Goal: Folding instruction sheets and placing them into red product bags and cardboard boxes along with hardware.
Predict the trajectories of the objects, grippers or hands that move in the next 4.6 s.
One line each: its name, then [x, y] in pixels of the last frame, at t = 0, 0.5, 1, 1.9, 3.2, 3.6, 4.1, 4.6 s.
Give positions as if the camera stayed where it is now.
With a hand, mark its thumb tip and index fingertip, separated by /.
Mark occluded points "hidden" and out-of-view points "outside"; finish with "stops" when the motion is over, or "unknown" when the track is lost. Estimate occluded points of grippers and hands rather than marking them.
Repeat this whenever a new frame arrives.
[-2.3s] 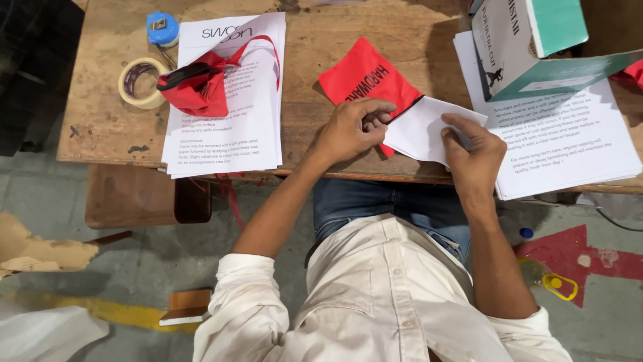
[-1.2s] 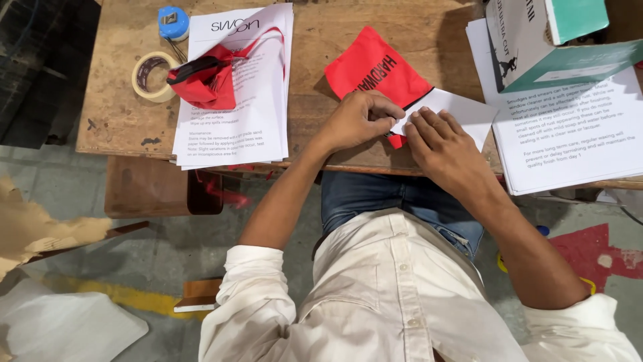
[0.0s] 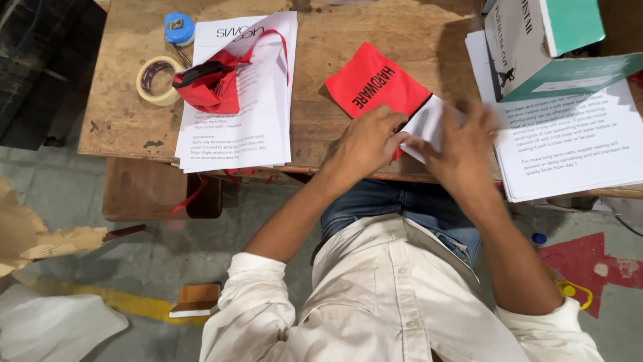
red HARDWARE bag: [378, 86] [372, 83] [393, 87] [434, 88] [455, 161] [473, 189] [514, 241] [527, 245]
folded white sheet: [432, 126] [446, 134] [447, 138] [442, 145] [458, 221] [494, 263] [526, 303] [506, 297]
left hand: [404, 132]/[404, 117] [406, 113]/[399, 111] [428, 115]/[420, 107] [425, 123]/[432, 103] [461, 187]/[477, 173] [485, 228]/[500, 211] [515, 272]/[530, 264] [519, 266]/[536, 261]
right hand: [411, 138]/[437, 105] [459, 133]/[465, 119] [446, 138]/[441, 137] [441, 144]/[439, 146] [443, 211]/[450, 201] [483, 259]/[490, 246] [521, 319]/[525, 298] [501, 313]/[519, 298]

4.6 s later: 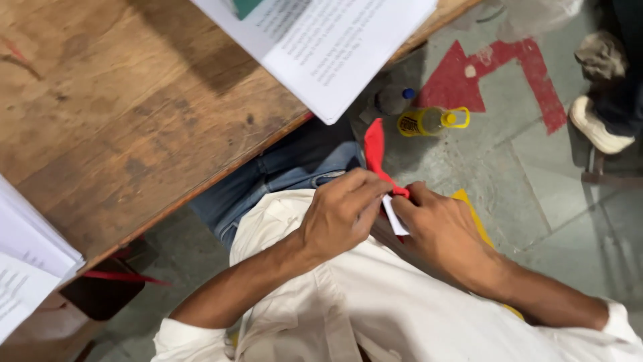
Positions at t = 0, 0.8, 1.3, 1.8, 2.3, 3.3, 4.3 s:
red HARDWARE bag: [379, 161] [415, 123] [436, 137] [444, 137] [432, 149] [415, 143] outside
folded white sheet: [395, 215] [436, 181] [446, 177] [429, 182] [419, 177] hidden hidden
left hand: [377, 194]/[386, 181] [401, 194]/[384, 188] [425, 202]/[415, 167] [424, 174]/[425, 163] [415, 167]/[413, 158] [433, 173]/[422, 167] outside
right hand: [399, 232]/[404, 209] [424, 169]/[427, 162] [435, 167]/[433, 157] [418, 181]/[431, 177] [414, 188]/[417, 172] [438, 168]/[453, 159] outside

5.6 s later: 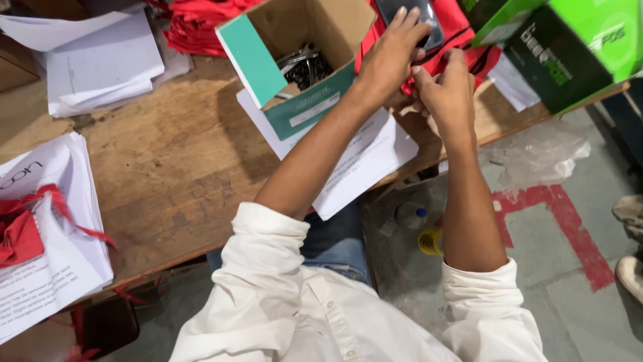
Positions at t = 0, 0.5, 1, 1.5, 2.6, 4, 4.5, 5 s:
red HARDWARE bag: [452, 45] [355, 103] hidden hidden hidden hidden hidden hidden
printed swoon instruction sheet: [42, 246] [42, 246] [42, 246] [42, 246] [42, 246] [71, 223] [107, 191] [144, 178]
red drawstring pouch with black item: [15, 233] [15, 233] [15, 233] [15, 233] [15, 233] [2, 229] [4, 228] outside
black smartphone: [412, 20] [350, 73] hidden hidden hidden hidden hidden hidden
left hand: [414, 52]/[429, 24] [319, 204]/[329, 195] [154, 147]/[154, 135] [100, 73]/[113, 70] [104, 125]/[103, 118] outside [1, 240]/outside [8, 229]/outside
right hand: [420, 67]/[433, 59] [352, 204]/[351, 195] [93, 117]/[88, 117] [151, 58]/[131, 35] [54, 116]/[44, 118] [59, 186]/[53, 187] [110, 157]/[90, 153] [143, 155]/[136, 152]

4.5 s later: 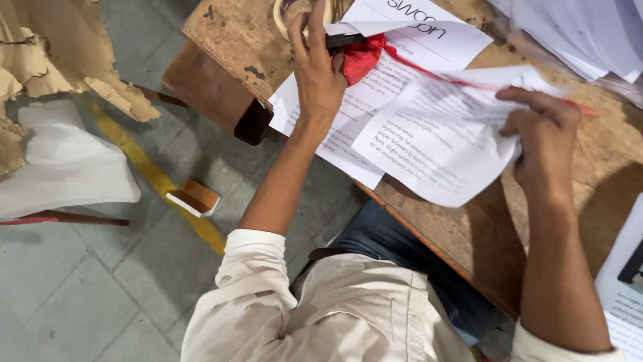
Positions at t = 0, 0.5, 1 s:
printed swoon instruction sheet: [452, 131] [495, 167] [502, 191]
red drawstring pouch with black item: [357, 53] [370, 72] [372, 76]
left hand: [338, 53]/[322, 3] [370, 72]/[336, 14] [493, 188]/[541, 160]
right hand: [514, 125]/[505, 96] [543, 169]/[531, 146] [548, 180]/[550, 151]

